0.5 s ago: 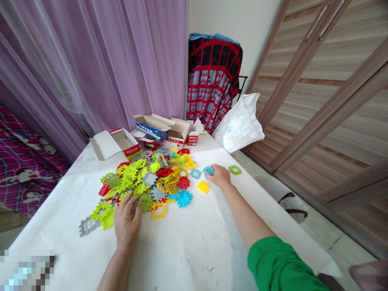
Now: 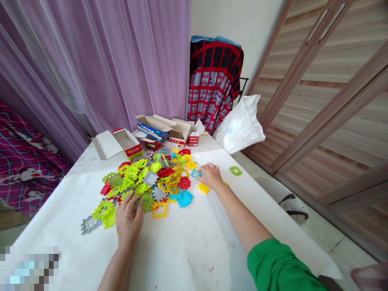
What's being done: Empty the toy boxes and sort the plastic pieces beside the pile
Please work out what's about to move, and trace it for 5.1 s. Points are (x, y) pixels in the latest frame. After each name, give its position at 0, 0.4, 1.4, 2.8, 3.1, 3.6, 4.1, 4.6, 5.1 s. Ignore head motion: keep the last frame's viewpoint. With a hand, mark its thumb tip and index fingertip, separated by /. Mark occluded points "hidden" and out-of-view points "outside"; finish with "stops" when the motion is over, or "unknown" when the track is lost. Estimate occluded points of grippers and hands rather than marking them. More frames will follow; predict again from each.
light blue perforated piece: (196, 174) (196, 172) (211, 164) (209, 170) (209, 170) (209, 170) (209, 170) (209, 170) hidden
red toothed piece: (184, 184) (184, 184) (184, 184) (184, 184) (184, 183) (197, 174) (195, 175) (186, 183) (193, 175)
right hand: (198, 176)/(199, 173) (198, 171)/(197, 171) (209, 167)/(213, 164) (194, 182)/(193, 178) (185, 188)/(184, 183) (204, 172)/(202, 171) (197, 177)/(195, 178) (187, 189)/(186, 182) (198, 172)/(195, 172)

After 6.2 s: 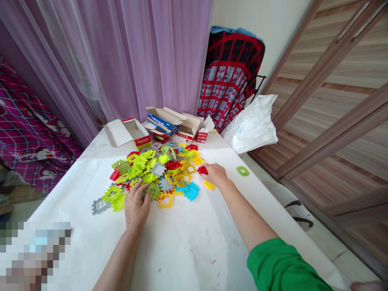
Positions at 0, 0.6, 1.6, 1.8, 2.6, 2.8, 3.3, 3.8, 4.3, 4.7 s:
light blue perforated piece: hidden (214, 169) (231, 156) stops
light blue perforated piece: hidden (215, 168) (231, 155) stops
red toothed piece: (202, 171) (202, 171) (202, 171) (202, 171) (203, 170) (218, 164) (227, 163) stops
lime green square frame: (230, 183) (230, 183) (230, 183) (230, 183) (230, 183) (230, 183) (230, 183) (230, 183) (229, 183) (240, 172)
right hand: (202, 174)/(204, 170) (219, 168)/(219, 163) (230, 158)/(234, 152) (231, 159)/(234, 153) (204, 175)/(205, 164) (218, 169)/(222, 159) (232, 162)/(234, 156) (239, 178)/(235, 175) (229, 188)/(229, 181) (237, 176)/(243, 171)

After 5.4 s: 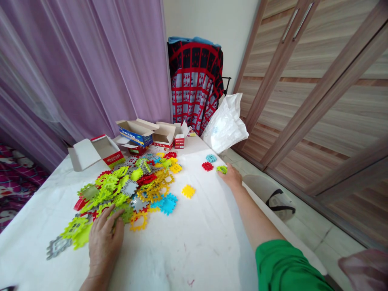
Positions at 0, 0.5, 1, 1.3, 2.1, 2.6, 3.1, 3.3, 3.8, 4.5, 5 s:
yellow solid square piece: (189, 192) (189, 192) (189, 192) (188, 196) (188, 193) (188, 192) (193, 184) (192, 176) (192, 162) (196, 160) (197, 161)
left hand: (119, 219)/(123, 211) (119, 218)/(123, 211) (121, 219)/(126, 211) (121, 219)/(127, 212) stops
right hand: (219, 172)/(226, 165) (221, 174)/(225, 164) (192, 183)/(189, 178) (184, 194)/(179, 192) (199, 188)/(195, 185) (193, 195)/(192, 188) (194, 189)/(196, 181) (193, 180)/(196, 174) (193, 165)/(194, 160) (191, 165)/(192, 164) (190, 177)/(187, 176)

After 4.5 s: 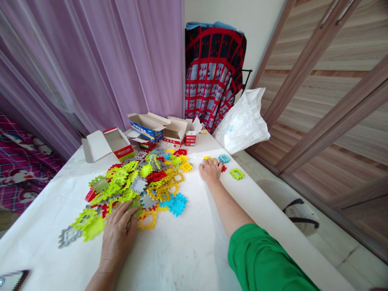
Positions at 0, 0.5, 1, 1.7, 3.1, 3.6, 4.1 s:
bright blue solid square piece: (178, 204) (178, 204) (178, 204) (177, 207) (195, 194) (201, 173) (200, 164)
right hand: (202, 164)/(203, 162) (201, 177)/(198, 175) (198, 191)/(193, 191) (176, 217)/(174, 203) (194, 201)/(199, 194) (201, 178)/(204, 174) (200, 167)/(203, 163)

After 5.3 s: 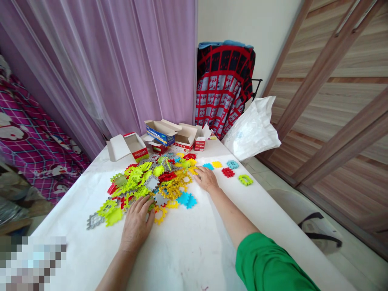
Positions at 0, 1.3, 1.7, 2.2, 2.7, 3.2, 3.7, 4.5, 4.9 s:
yellow square frame: (193, 171) (214, 186) (217, 177) stops
yellow solid square piece: hidden (194, 171) (194, 171) (194, 171) (194, 170) (206, 184) (206, 185) (217, 163) (217, 164)
right hand: (195, 175)/(193, 171) (215, 191)/(217, 185) (219, 182)/(218, 178) (214, 178)/(214, 176) (195, 173)/(195, 173) (210, 186)/(212, 180) (206, 187)/(209, 177) (215, 164)/(224, 157) (201, 171)/(202, 168)

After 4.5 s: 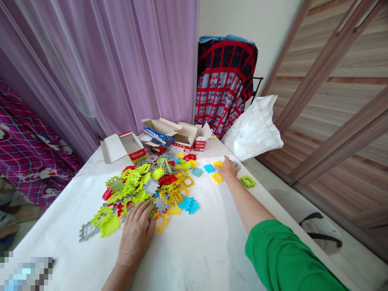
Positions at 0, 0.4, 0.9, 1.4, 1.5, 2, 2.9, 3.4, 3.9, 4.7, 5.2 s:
pale blue solid square piece: (197, 172) (197, 172) (203, 187) (206, 195) (206, 196) (207, 191) (199, 172) stops
right hand: (216, 165)/(225, 158) (202, 173)/(203, 170) (209, 180)/(206, 181) (211, 203)/(208, 190) (211, 204)/(207, 191) (208, 197)/(211, 189) (197, 176)/(203, 173) (197, 177)/(200, 176) (205, 194)/(202, 194) (187, 211)/(186, 201) (192, 207)/(192, 198)

